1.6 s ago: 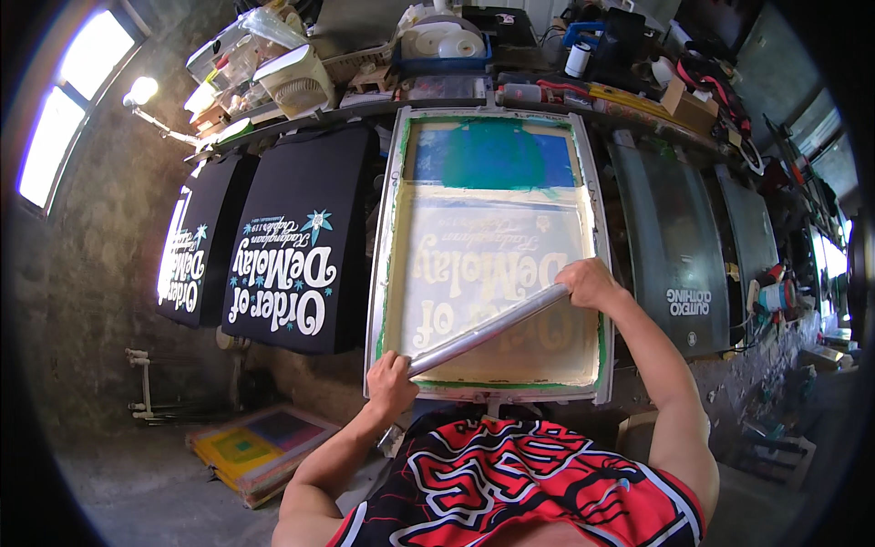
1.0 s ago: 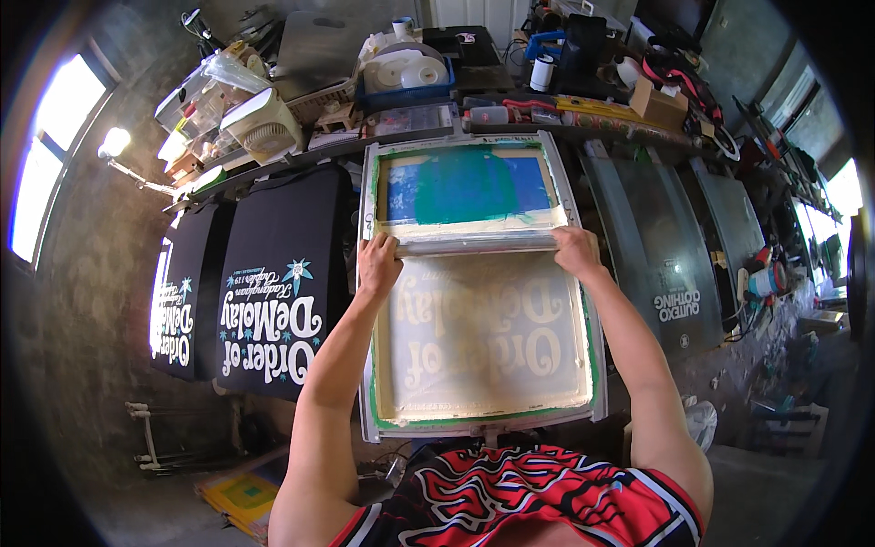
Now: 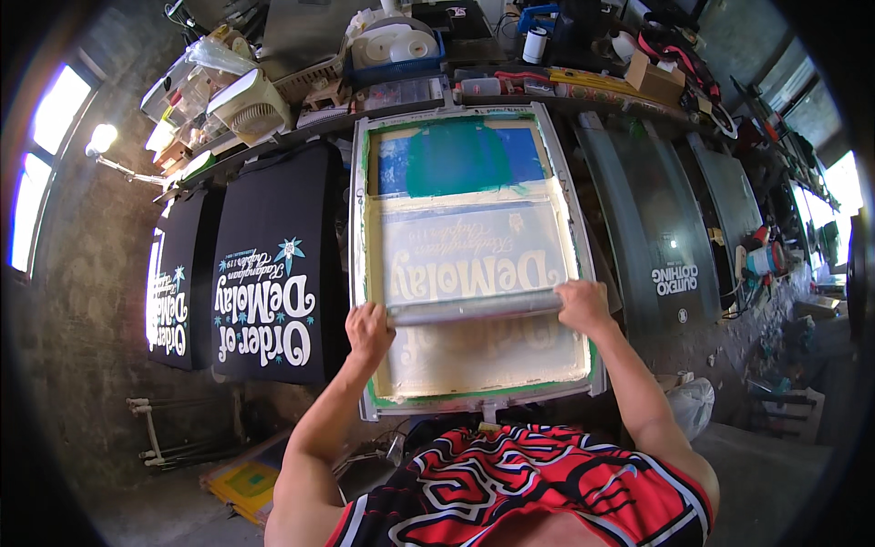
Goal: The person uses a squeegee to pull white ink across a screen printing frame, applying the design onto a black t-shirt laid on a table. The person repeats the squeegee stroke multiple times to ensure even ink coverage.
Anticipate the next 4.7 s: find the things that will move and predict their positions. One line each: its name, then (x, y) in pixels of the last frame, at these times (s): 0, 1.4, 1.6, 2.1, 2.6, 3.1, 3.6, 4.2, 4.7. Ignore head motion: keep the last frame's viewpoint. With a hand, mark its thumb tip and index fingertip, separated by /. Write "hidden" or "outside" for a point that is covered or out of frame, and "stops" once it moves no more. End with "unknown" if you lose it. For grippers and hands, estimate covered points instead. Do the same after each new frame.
long metal-handled squeegee: (476, 309) (494, 311) (489, 359) (454, 210) (462, 245) (478, 402) (481, 428) (489, 418) (489, 418)
left hand: (382, 325)/(380, 321) (397, 304)/(398, 300) (395, 357)/(395, 352) (366, 222)/(367, 216) (373, 255)/(372, 249) (393, 415)/(389, 407) (377, 440)/(382, 426) (359, 389)/(369, 407) (358, 388)/(367, 406)
right hand: (567, 301)/(564, 299) (584, 320)/(580, 318) (582, 363)/(579, 361) (548, 207)/(540, 203) (554, 242)/(548, 239) (571, 392)/(567, 391) (576, 428)/(570, 415) (606, 365)/(602, 361) (606, 362)/(602, 364)

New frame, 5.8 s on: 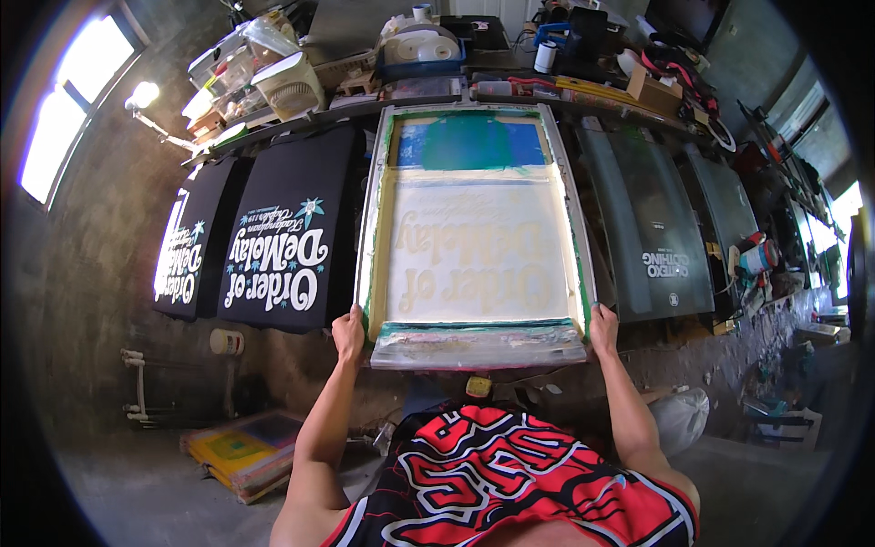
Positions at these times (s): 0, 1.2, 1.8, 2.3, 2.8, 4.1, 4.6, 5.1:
long metal-handled squeegee: (479, 349) (219, 404) (177, 338) (150, 311) (137, 315) (142, 310) stops
aluminium screen printing frame: (473, 232) (242, 300) (220, 264) (209, 242) (209, 249) (214, 244) stops
left hand: (355, 303)/(359, 323) (173, 422)/(184, 428) (146, 351)/(151, 356) (125, 310)/(129, 315) (119, 297)/(123, 300) (122, 288)/(125, 294) stops
right hand: (596, 303)/(594, 311) (232, 330)/(238, 328) (190, 281)/(196, 279) (162, 265)/(168, 266) (147, 292)/(152, 295) (155, 294)/(160, 297) (156, 295)/(163, 294) (162, 292)/(169, 292)

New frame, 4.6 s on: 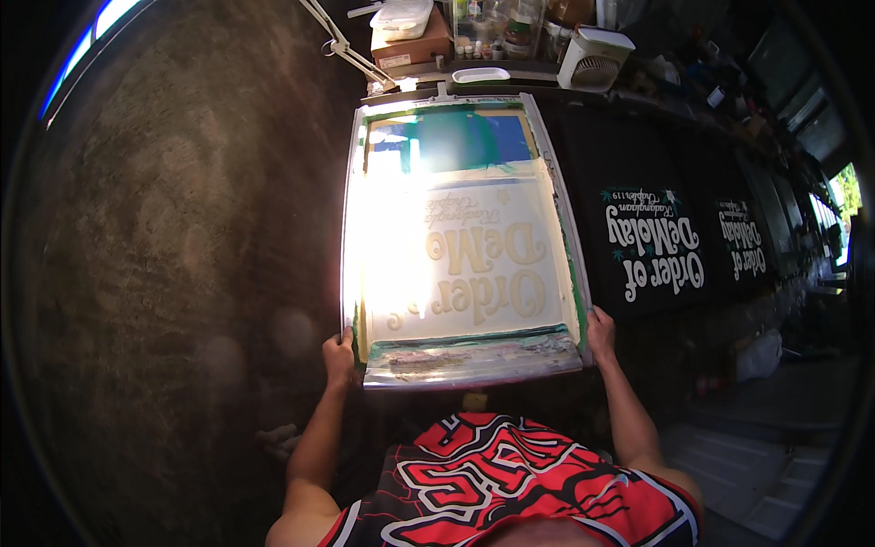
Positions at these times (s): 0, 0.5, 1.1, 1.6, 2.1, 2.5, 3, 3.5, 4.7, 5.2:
long metal-handled squeegee: (473, 362) (474, 358) (460, 360) (463, 349) (459, 316) (449, 210) (442, 147) (446, 186) (438, 152) (437, 150)
left hand: (347, 327)/(353, 340) (350, 321)/(356, 335) (366, 374)/(374, 352) (378, 360)/(382, 347) (376, 323)/(379, 313) (368, 217)/(376, 212) (361, 153)/(366, 147) (366, 195)/(369, 193) (368, 160)/(371, 158) (366, 158)/(369, 150)
right hand: (591, 312)/(589, 308) (586, 304)/(586, 302) (550, 371)/(538, 344) (559, 345)/(552, 333) (547, 306)/(540, 295) (529, 204)/(523, 198) (523, 145)/(521, 145) (526, 185)/(523, 185) (516, 149)/(509, 146) (515, 150)/(511, 149)

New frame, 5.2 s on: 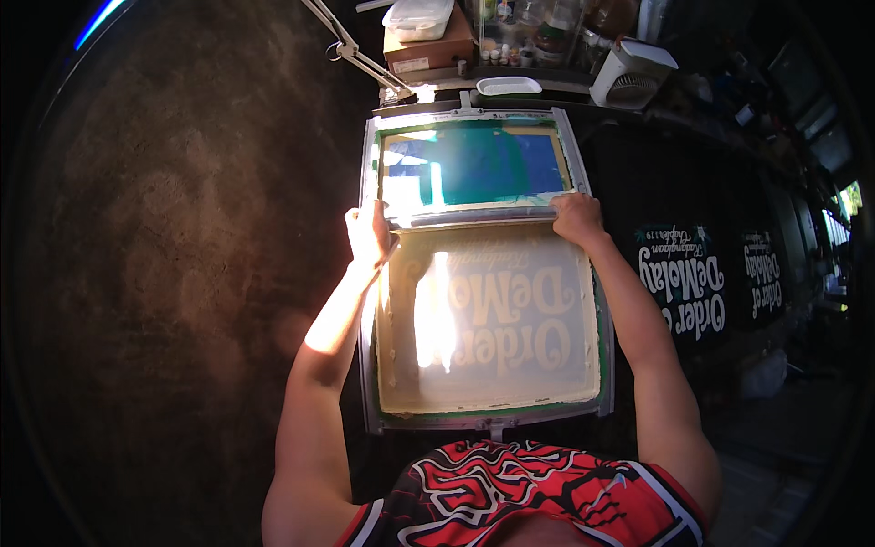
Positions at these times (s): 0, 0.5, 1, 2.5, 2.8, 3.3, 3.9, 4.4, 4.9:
long metal-handled squeegee: (472, 216) (472, 216) (471, 217) (496, 364) (486, 242) (481, 211) (484, 270) (497, 414) (497, 442)
left hand: (382, 222)/(387, 214) (414, 270)/(421, 242) (400, 263)/(406, 244) (392, 372)/(395, 372) (384, 249)/(389, 245) (388, 215)/(390, 216) (390, 275)/(394, 274) (412, 428)/(414, 430) (390, 454)/(394, 443)
right hand: (563, 216)/(557, 212) (565, 214)/(554, 207) (567, 214)/(556, 207) (600, 363)/(596, 358) (583, 247)/(574, 231) (573, 212)/(568, 209) (576, 269)/(573, 266) (586, 415)/(584, 408) (596, 445)/(593, 426)

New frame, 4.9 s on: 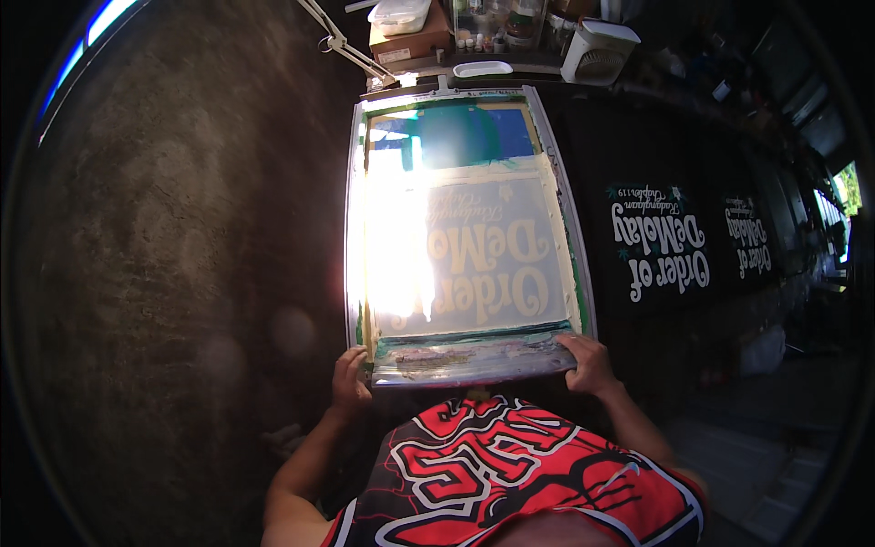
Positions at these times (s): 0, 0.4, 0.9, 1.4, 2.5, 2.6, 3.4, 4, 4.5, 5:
long metal-handled squeegee: (470, 362) (477, 365) (477, 365) (476, 362) (572, 374) (615, 364) (734, 328) (728, 311) (723, 310) (741, 307)
aluminium screen printing frame: (463, 230) (461, 228) (461, 226) (461, 228) (522, 219) (551, 218) (644, 225) (635, 216) stops
left hand: (362, 370)/(365, 353) (348, 332)/(358, 343) (346, 329)/(356, 341) (345, 325)/(356, 335) (437, 336)/(447, 359) (495, 330)/(502, 356) (689, 311)/(682, 329) (688, 290)/(679, 310) (682, 287)/(674, 307) (716, 321)/(717, 295)
right hand: (572, 360)/(565, 337) (593, 316)/(596, 309) (593, 313)/(596, 305) (592, 311)/(595, 303) (674, 319)/(673, 309) (702, 311)/(700, 302) (774, 290)/(771, 285) (765, 275)/(762, 270) (761, 271)/(757, 267) (772, 300)/(770, 283)

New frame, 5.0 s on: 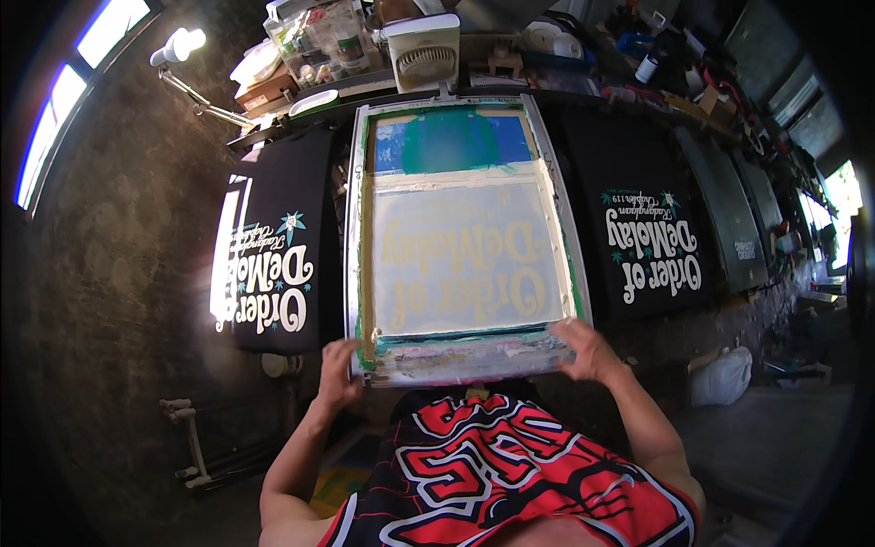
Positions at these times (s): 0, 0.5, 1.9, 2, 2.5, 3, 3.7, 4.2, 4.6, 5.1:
long metal-handled squeegee: (468, 361) (467, 340) (447, 152) (446, 141) (458, 217) (463, 312) (450, 157) (467, 319) (449, 226) (431, 164)
left hand: (361, 369)/(359, 338) (372, 354)/(378, 343) (370, 161)/(373, 156) (372, 152)/(374, 146) (376, 223)/(376, 217) (373, 314)/(373, 308) (375, 165)/(375, 160) (383, 324)/(380, 319) (362, 229)/(361, 228) (359, 177)/(359, 174)
right hand: (559, 360)/(553, 331) (561, 337)/(555, 326) (526, 148)/(524, 147) (526, 140)/(520, 139) (541, 211)/(534, 210) (555, 300)/(554, 299) (528, 156)/(521, 154) (557, 311)/(556, 309) (540, 224)/(532, 218) (511, 156)/(508, 157)

